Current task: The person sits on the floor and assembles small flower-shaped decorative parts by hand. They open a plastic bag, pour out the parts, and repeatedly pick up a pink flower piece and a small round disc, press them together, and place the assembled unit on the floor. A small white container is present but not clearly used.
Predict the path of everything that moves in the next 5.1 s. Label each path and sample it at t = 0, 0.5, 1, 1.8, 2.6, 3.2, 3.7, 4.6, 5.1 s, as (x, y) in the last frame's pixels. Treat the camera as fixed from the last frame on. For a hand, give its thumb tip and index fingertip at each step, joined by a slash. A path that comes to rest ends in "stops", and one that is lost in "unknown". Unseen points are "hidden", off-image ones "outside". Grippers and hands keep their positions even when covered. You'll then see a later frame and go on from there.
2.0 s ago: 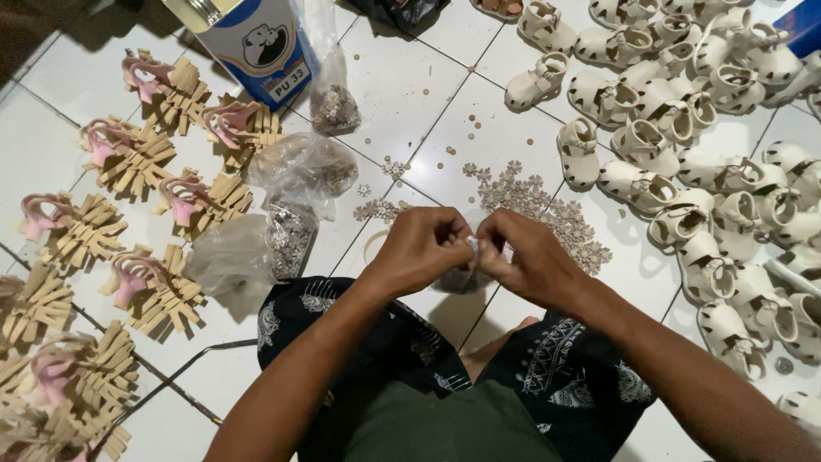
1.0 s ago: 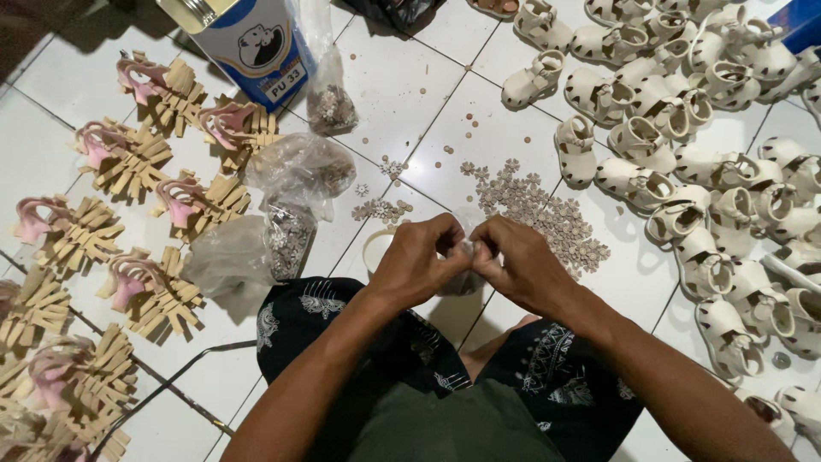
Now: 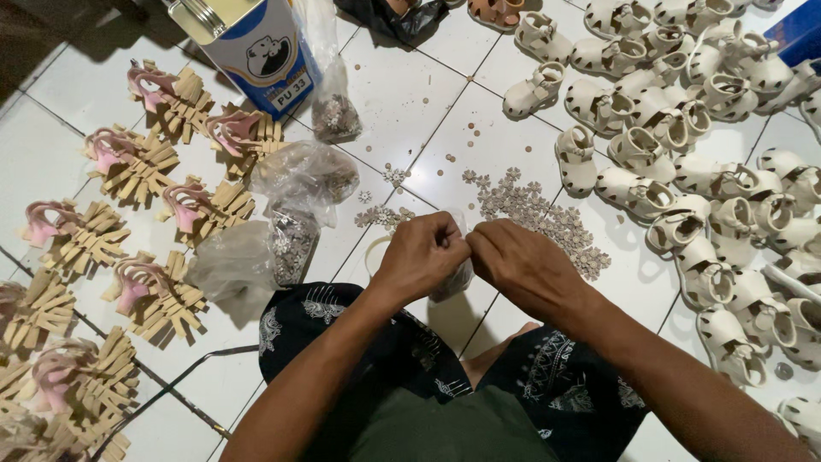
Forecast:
clear plastic bag of pink flower pieces: (454, 275) (470, 269) (466, 275) (465, 263) (474, 270) (465, 245) (452, 298) (460, 275) (471, 269)
left hand: (459, 241)/(450, 247) (466, 244)/(462, 245) (463, 246)/(455, 257) (456, 241)/(449, 248) (472, 262)/(465, 262) (469, 250)/(455, 254) (456, 255)/(449, 260) (464, 251)/(455, 254) (466, 243)/(466, 248)
right hand: (480, 257)/(480, 240) (476, 264)/(490, 251) (489, 258)/(474, 241) (477, 263)/(477, 239) (471, 263)/(480, 254) (470, 261)/(481, 247) (477, 270)/(473, 255) (479, 260)/(482, 248) (505, 240)/(496, 242)

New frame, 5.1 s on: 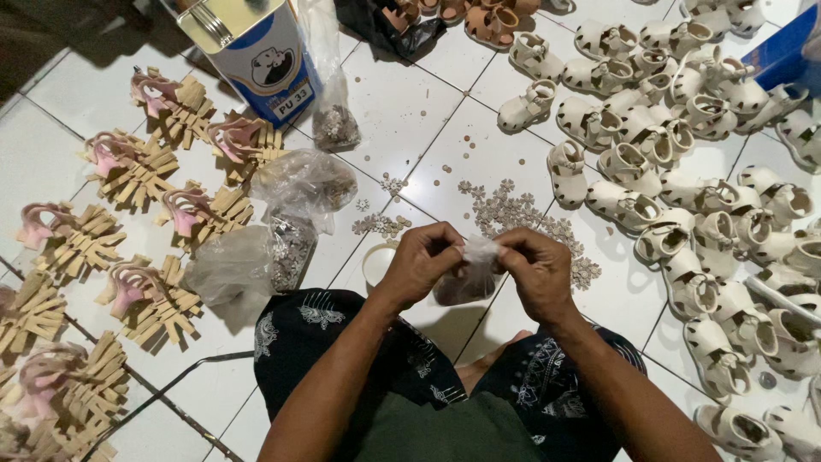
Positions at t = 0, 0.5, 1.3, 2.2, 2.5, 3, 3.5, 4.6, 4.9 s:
clear plastic bag of pink flower pieces: (467, 276) (482, 276) (457, 251) (464, 260) (448, 269) (463, 262) (461, 284) (461, 245) (462, 248)
left hand: (462, 251)/(462, 255) (481, 260)/(488, 262) (456, 223)/(454, 217) (477, 252)/(464, 242) (461, 241)/(453, 245) (452, 229)/(448, 239) (516, 311)/(517, 301) (503, 257)/(498, 248) (488, 290)/(481, 281)
right hand: (500, 248)/(491, 250) (554, 194)/(541, 196) (502, 229)/(500, 227) (485, 254)/(486, 232) (474, 241)/(472, 231) (493, 243)/(500, 225) (519, 295)/(503, 275) (481, 255)/(476, 257) (463, 257)/(477, 222)

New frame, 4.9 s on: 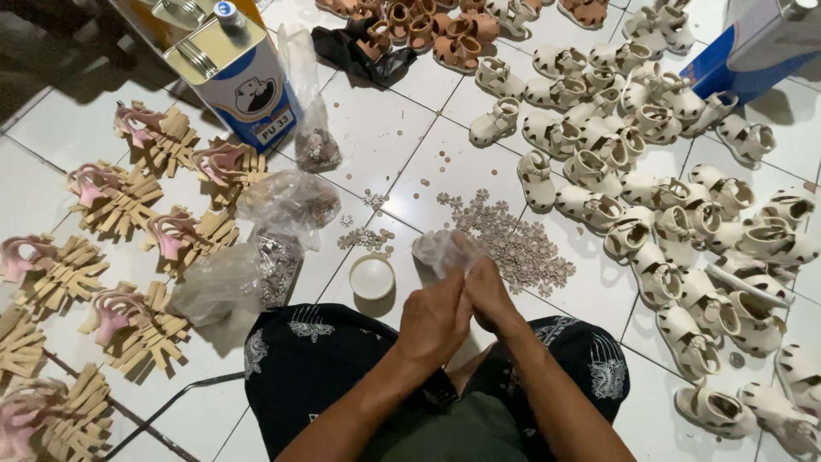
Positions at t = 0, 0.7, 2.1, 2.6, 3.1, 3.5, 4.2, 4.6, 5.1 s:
clear plastic bag of pink flower pieces: (444, 254) (441, 249) (451, 264) (444, 274) (421, 243) (419, 247) (417, 254) (422, 251) (419, 259)
left hand: (470, 289)/(464, 281) (461, 283)/(456, 275) (461, 327)/(452, 313) (474, 353)/(471, 351) (386, 252)/(408, 228) (383, 252)/(404, 227) (377, 253)/(404, 236) (386, 252)/(415, 238) (382, 250)/(409, 234)
right hand: (446, 263)/(457, 231) (448, 254)/(462, 222) (443, 251)/(435, 248) (449, 250)/(437, 255) (485, 270)/(447, 279) (454, 267)/(447, 272) (435, 280)/(441, 259) (435, 273)/(445, 244) (411, 289)/(423, 246)

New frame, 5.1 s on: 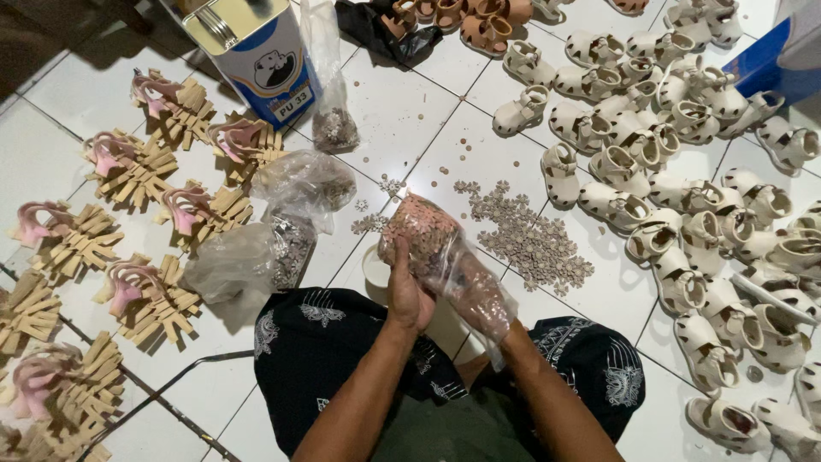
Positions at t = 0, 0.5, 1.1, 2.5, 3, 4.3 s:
clear plastic bag of pink flower pieces: (434, 249) (409, 263) (362, 230) (426, 188) (436, 194) (263, 279)
handful of pink flower pieces: hidden hidden hidden (422, 192) (419, 197) (408, 160)
left hand: (397, 238)/(425, 223) (377, 265)/(399, 251) (379, 288)/(285, 215) (392, 171)/(391, 168) (425, 194)/(411, 186) (227, 245)/(207, 235)
right hand: (424, 280)/(439, 236) (408, 287)/(415, 265) (341, 253)/(335, 239) (430, 199)/(420, 192) (431, 206)/(425, 202) (419, 162)/(404, 140)

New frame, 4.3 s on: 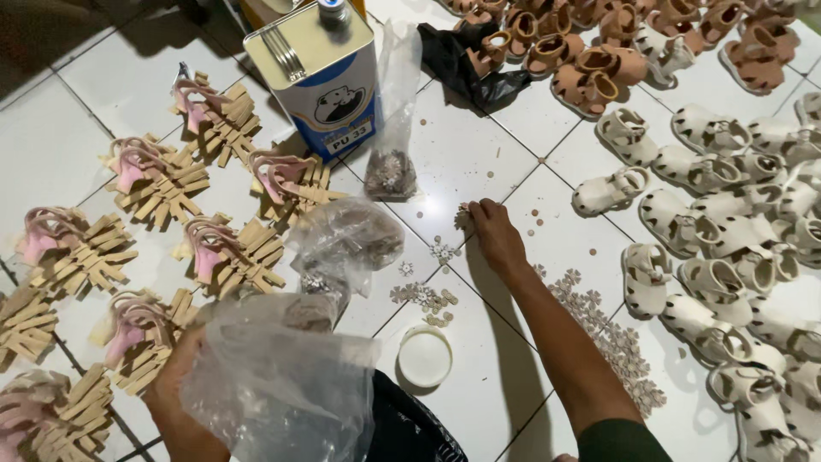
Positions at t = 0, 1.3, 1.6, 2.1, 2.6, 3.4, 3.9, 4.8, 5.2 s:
clear plastic bag of pink flower pieces: (285, 372) (266, 430) (269, 449) outside outside (438, 415) (426, 418) stops
small round white container: (425, 358) (421, 356) (455, 347) (489, 314) (498, 316) stops
handful of pink flower pieces: (464, 218) (483, 224) stops
bunch of silver flower pieces: (417, 294) (417, 294) (417, 294) (417, 294) (399, 293) (457, 283) (449, 306) (406, 310) (362, 312)
left hand: (250, 331)/(229, 310) (237, 382)/(223, 363) (243, 397)/(230, 377) (237, 420)/(228, 402) (216, 450)/(211, 431) (423, 388)/(426, 352) (396, 275)/(395, 268) (398, 272)/(426, 265) (342, 278)/(377, 273)
right hand: (476, 222)/(464, 194) (411, 337)/(423, 297) (437, 363)/(456, 303) (456, 319)/(489, 259) (406, 297)/(396, 286) (459, 281)/(453, 266) (455, 303)/(453, 290) (445, 300)/(436, 272) (437, 319)/(442, 309)

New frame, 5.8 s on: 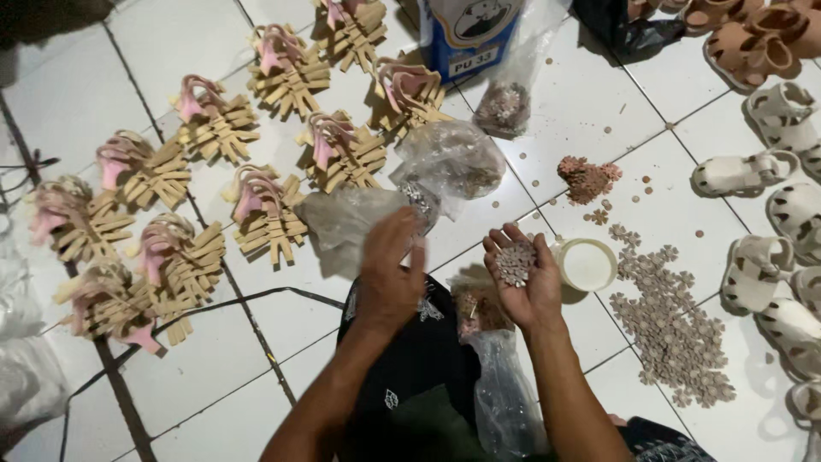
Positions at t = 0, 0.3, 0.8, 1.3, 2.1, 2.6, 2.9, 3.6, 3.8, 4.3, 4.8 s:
bunch of silver flower pieces: (514, 263) (506, 282) (519, 286) (528, 290) hidden hidden hidden (496, 231) (491, 229) hidden hidden
clear plastic bag of silver flower pieces: (378, 216) (382, 224) (374, 198) (402, 237) (441, 227) (464, 226) (475, 233) (399, 237) (394, 236) (423, 204) (386, 188)
left hand: (421, 242)/(425, 223) (358, 223)/(359, 202) (309, 197)/(322, 193) (429, 207)/(418, 200) (434, 220)/(438, 176) (461, 209)/(456, 214) (473, 223)/(468, 219) (475, 216)/(473, 215) (471, 213)/(469, 213) (413, 180)/(412, 187) (324, 160)/(324, 158)
right hand: (541, 227)/(506, 222) (524, 238)/(493, 245) (533, 245)/(508, 248) (542, 250)/(518, 251) (474, 229)/(470, 233) (506, 235)/(495, 240) (507, 236)/(496, 237) (543, 179)/(498, 190) (536, 180)/(489, 199) (596, 198)/(576, 177) (532, 270)/(626, 230)

